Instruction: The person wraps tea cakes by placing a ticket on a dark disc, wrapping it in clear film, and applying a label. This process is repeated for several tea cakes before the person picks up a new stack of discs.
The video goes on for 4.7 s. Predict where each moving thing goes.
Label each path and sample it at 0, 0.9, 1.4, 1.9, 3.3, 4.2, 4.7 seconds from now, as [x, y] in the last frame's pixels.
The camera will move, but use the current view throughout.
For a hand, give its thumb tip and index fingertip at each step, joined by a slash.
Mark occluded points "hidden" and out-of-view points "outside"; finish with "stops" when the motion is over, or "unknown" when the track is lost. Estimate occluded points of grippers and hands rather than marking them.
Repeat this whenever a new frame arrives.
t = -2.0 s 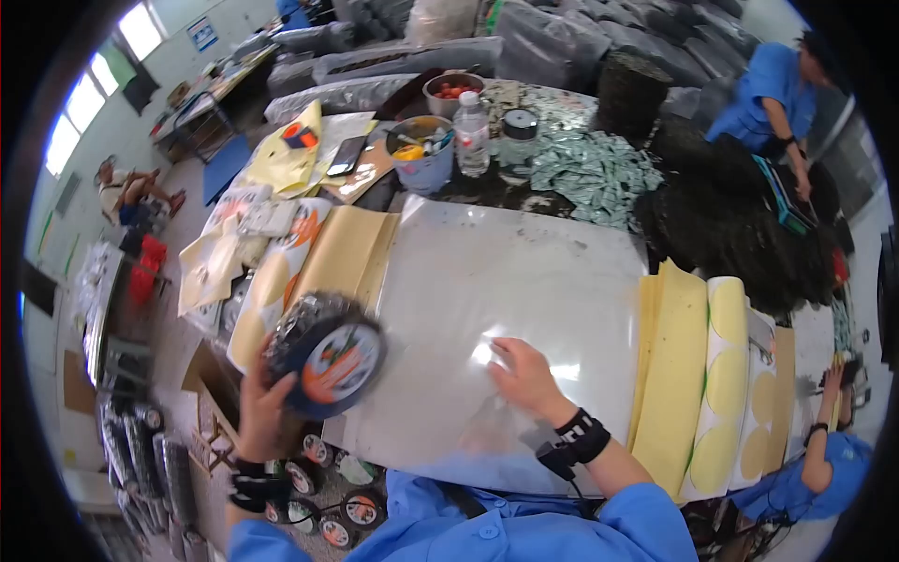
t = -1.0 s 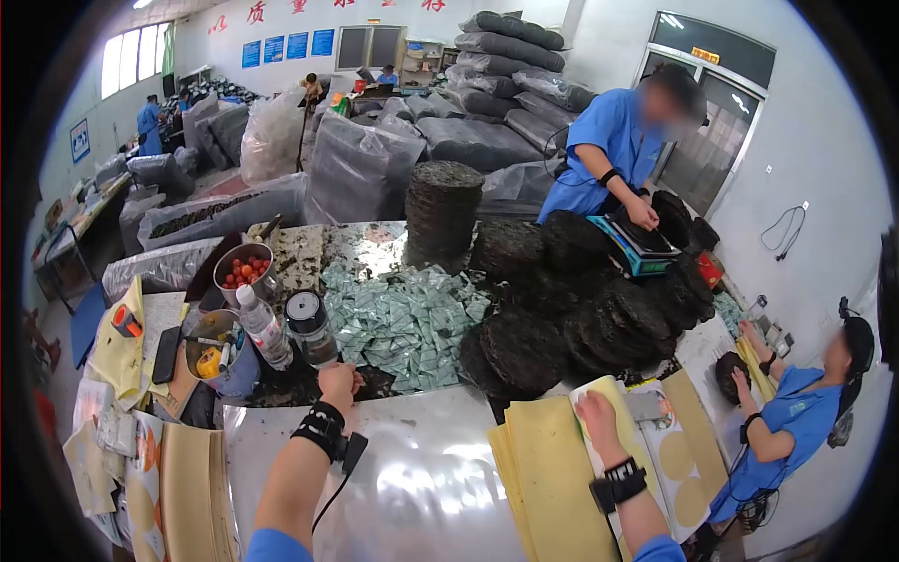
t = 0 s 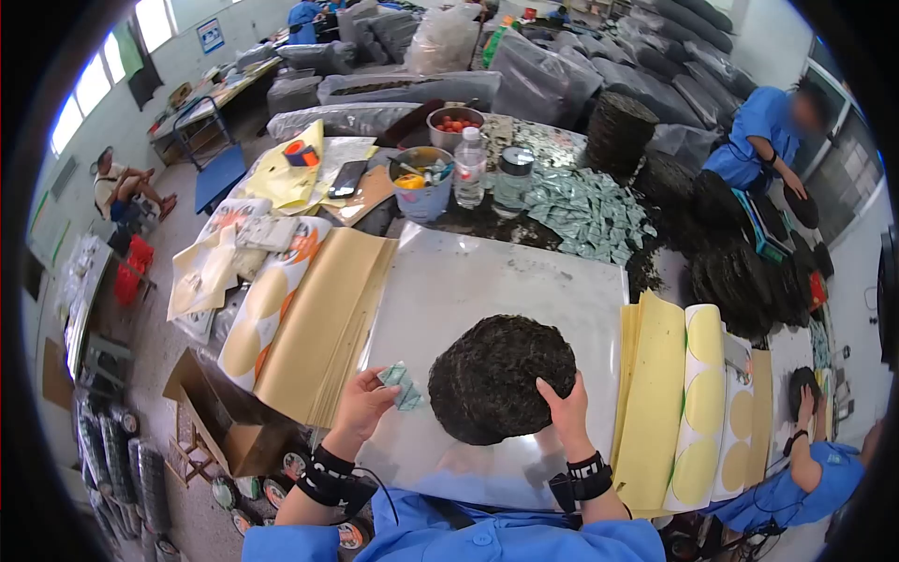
dark round cake: [501, 379] [501, 371] [507, 367] [495, 365] [502, 369] [499, 362] [497, 360]
clear film sheet: [492, 358] [492, 358] [492, 358] [492, 358] [491, 358] [501, 331] [498, 354]
left hand: [396, 387]/[393, 369] [440, 402]/[429, 382] [453, 350]/[439, 325] [479, 375]/[452, 336] [474, 396]/[480, 381] [502, 393]/[484, 336] [505, 365]/[503, 332]
right hand: [542, 382]/[557, 364] [547, 343]/[564, 321] [574, 361]/[580, 345] [511, 373]/[538, 325] [535, 484]/[544, 471] [498, 373]/[513, 352] [488, 359]/[512, 330]

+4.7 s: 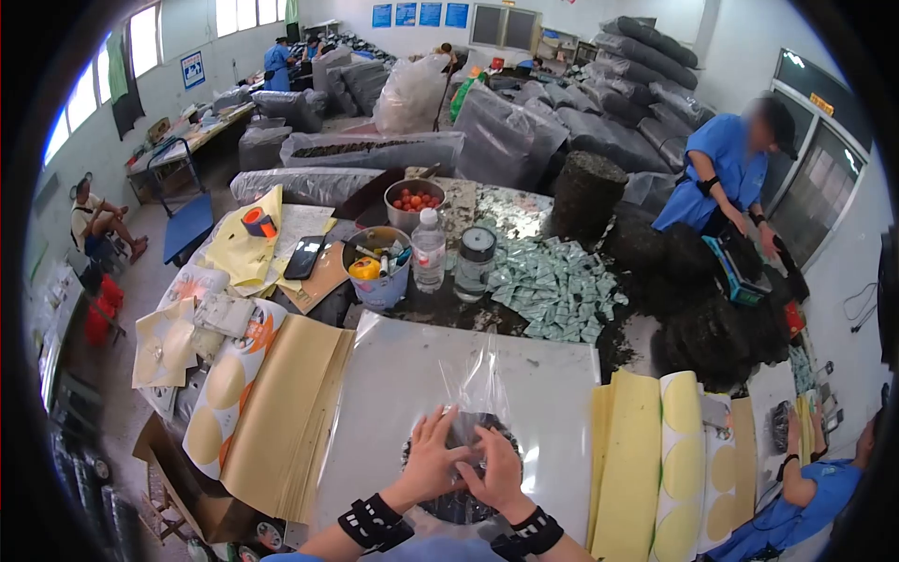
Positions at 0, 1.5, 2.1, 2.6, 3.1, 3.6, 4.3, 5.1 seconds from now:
dark round cake: [462, 465] [468, 468] [477, 472] [484, 476] [483, 475] [471, 470] stops
clear film sheet: [466, 436] [465, 457] [473, 462] [480, 467] [479, 465] [459, 461] [469, 468] [468, 459]
round green label: hidden hidden [688, 535] [690, 532] [691, 533] [538, 473] [488, 464] hidden
left hand: [470, 469]/[466, 440] [492, 484]/[486, 444] unknown
right hand: [452, 466]/[476, 435] [496, 459]/[497, 457] [588, 513]/[603, 510] [658, 542]/[666, 536] [677, 538]/[681, 532] [544, 507]/[556, 486] [440, 473]/[462, 429] [488, 497]/[506, 465]

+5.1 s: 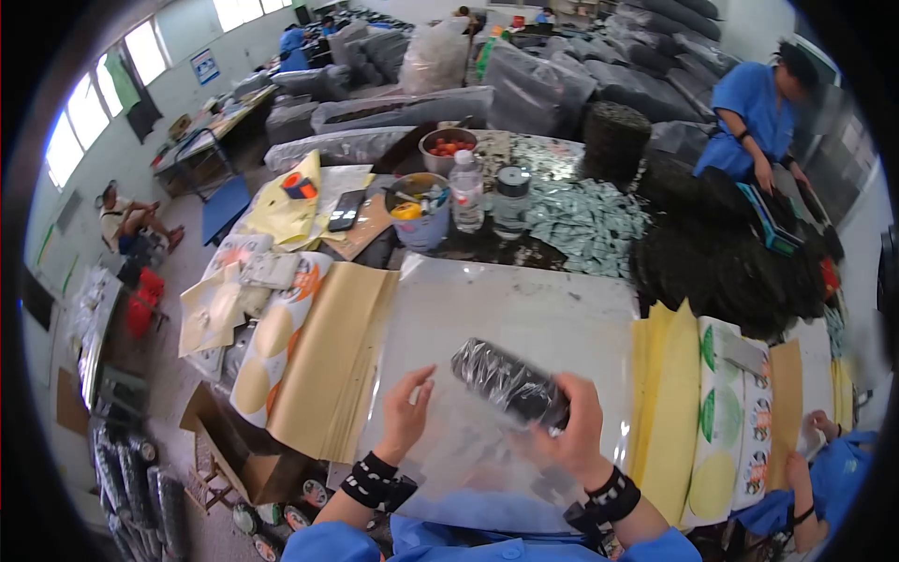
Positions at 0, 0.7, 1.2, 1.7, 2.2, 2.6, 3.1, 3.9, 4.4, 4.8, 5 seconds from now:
dark round cake: [510, 384] [499, 393] [502, 395] [499, 396] [321, 454] hidden hidden hidden hidden hidden hidden
dark round cake: hidden hidden hidden hidden hidden [680, 263] [680, 263] [646, 278] [542, 381] [552, 386] [536, 388]
small green packet: hidden hidden hidden hidden hidden hidden hidden [416, 367] [427, 408] [532, 384] hidden
clear film sheet: [510, 384] [499, 388] [503, 389] [499, 396] [321, 454] hidden hidden hidden hidden hidden hidden
round orange label: hidden [308, 270] [367, 351] [501, 390] [327, 462] hidden hidden hidden hidden hidden hidden
left hand: [428, 382]/[427, 369] [311, 288]/[310, 285] [348, 383]/[342, 365] [495, 457]/[493, 432] [301, 469]/[285, 423] [430, 456]/[427, 449] [574, 270]/[565, 267] [406, 372]/[408, 368] [412, 409]/[414, 402] [521, 401]/[524, 393] [468, 386]/[473, 372]
right hand: [528, 419]/[547, 384] [509, 460]/[498, 445] [505, 463]/[496, 445] [516, 386]/[523, 362] [513, 418]/[518, 396] [560, 429]/[562, 407] [708, 372]/[708, 365] [678, 293]/[673, 282] [580, 395]/[592, 375] [629, 398]/[609, 382] [582, 389]/[586, 374]

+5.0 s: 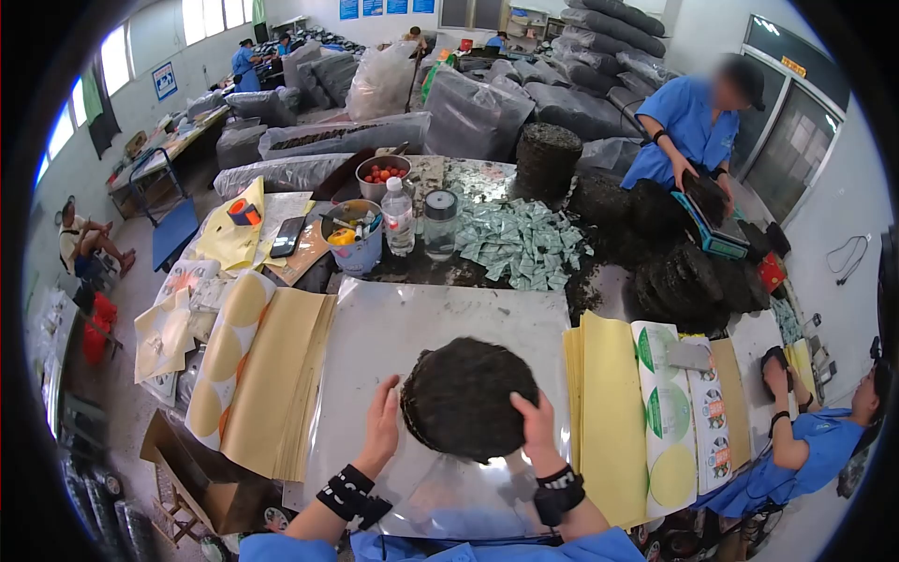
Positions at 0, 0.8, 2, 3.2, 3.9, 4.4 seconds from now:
dark round cake: [469, 399] [457, 406] hidden [452, 405] stops
clear film sheet: [442, 400] [442, 400] [444, 412] [443, 399] [448, 382] [442, 385]
left hand: [403, 399]/[408, 387] [403, 412]/[381, 383] [364, 504]/[359, 498] [429, 428]/[442, 407] [452, 437]/[440, 402] [451, 430]/[441, 389]

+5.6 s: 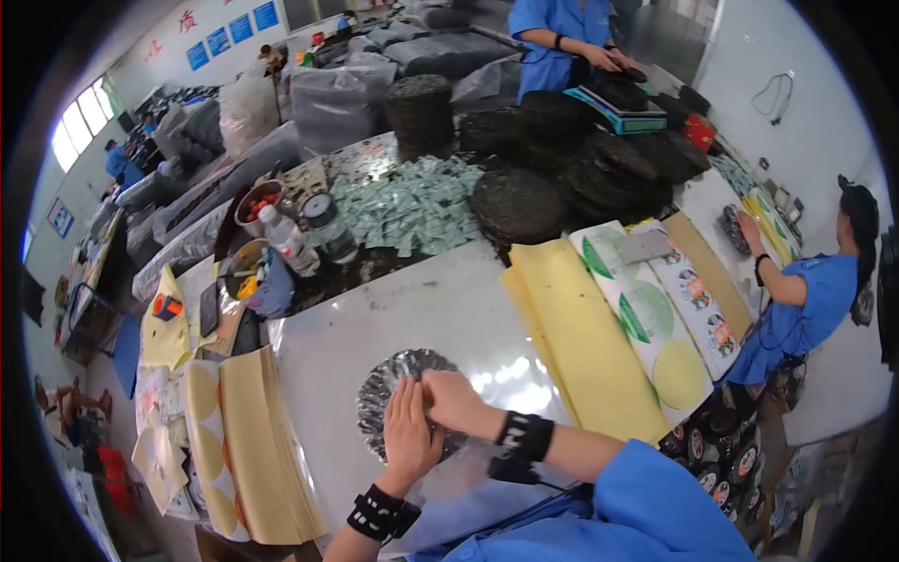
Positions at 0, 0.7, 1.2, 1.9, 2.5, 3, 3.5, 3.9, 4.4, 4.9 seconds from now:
dark round cake: [412, 406] [425, 406] [417, 408] [408, 405] [408, 410] [392, 412] stops
clear film sheet: [412, 398] [430, 399] [416, 402] [408, 405] [408, 410] [389, 407] stops
round green label: [645, 312] [648, 310] [672, 298] [411, 397] [408, 413] hidden hidden hidden hidden hidden
round orange label: hidden hidden hidden hidden hidden hidden [216, 512] [215, 512] [226, 509] [206, 536]
left hand: [443, 430]/[418, 385] [447, 422]/[426, 386] [445, 416]/[421, 384] [396, 407]/[384, 376] [373, 419]/[359, 406] [226, 498]/[212, 497] [242, 491]/[243, 480] [246, 516]/[232, 510] [222, 512]/[222, 515] [214, 533]/[218, 543]
right hand: [425, 403]/[426, 388] [628, 330]/[633, 324] [655, 338]/[662, 319] [406, 393]/[395, 357] [415, 407]/[428, 362] [429, 468]/[411, 461] [429, 472]/[410, 463] stops

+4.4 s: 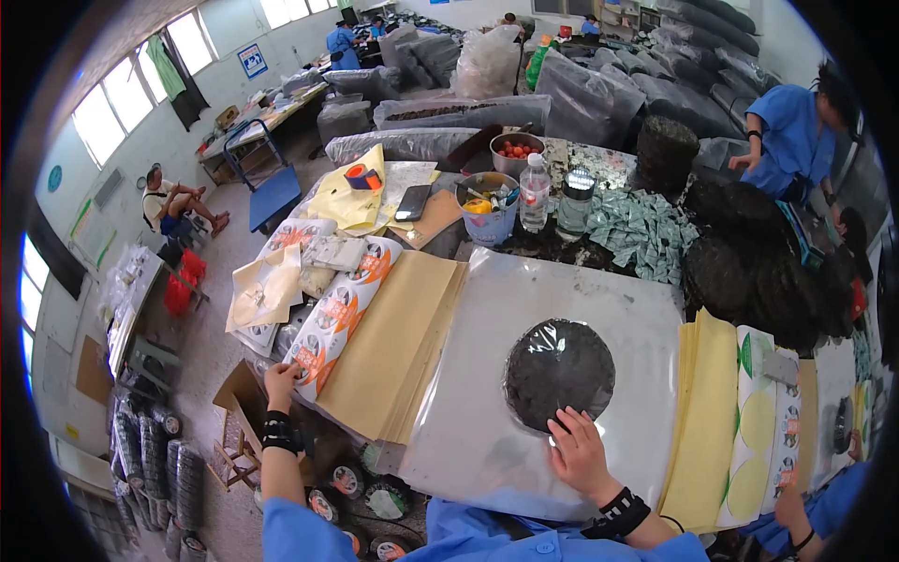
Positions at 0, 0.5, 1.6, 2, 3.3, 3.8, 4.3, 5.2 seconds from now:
dark round cake: [559, 375] [561, 374] [569, 370] [511, 402] hidden hidden hidden hidden
dark round cake: [719, 274] [719, 274] [719, 274] [719, 274] [715, 265] [571, 375] [579, 373] [569, 385]
small green packet: hidden hidden hidden hidden [469, 334] [457, 386] [552, 372] hidden
clear film sheet: [559, 370] [561, 369] [569, 370] [511, 402] hidden hidden hidden hidden
round orange label: [308, 367] [265, 375] [575, 368] [512, 400] hidden hidden hidden hidden
left hand: [301, 366]/[298, 368] [276, 377]/[272, 387] [556, 423]/[564, 402] [566, 481]/[570, 468] [457, 346]/[458, 339] [447, 395]/[437, 385] [536, 376]/[529, 364] [546, 373]/[525, 351]
right hand: [557, 447]/[551, 424] [553, 447]/[550, 423] [559, 436]/[557, 410] [540, 392]/[551, 361] [741, 282]/[733, 283] [601, 378]/[622, 359] [616, 382]/[621, 354] [615, 367]/[625, 358]

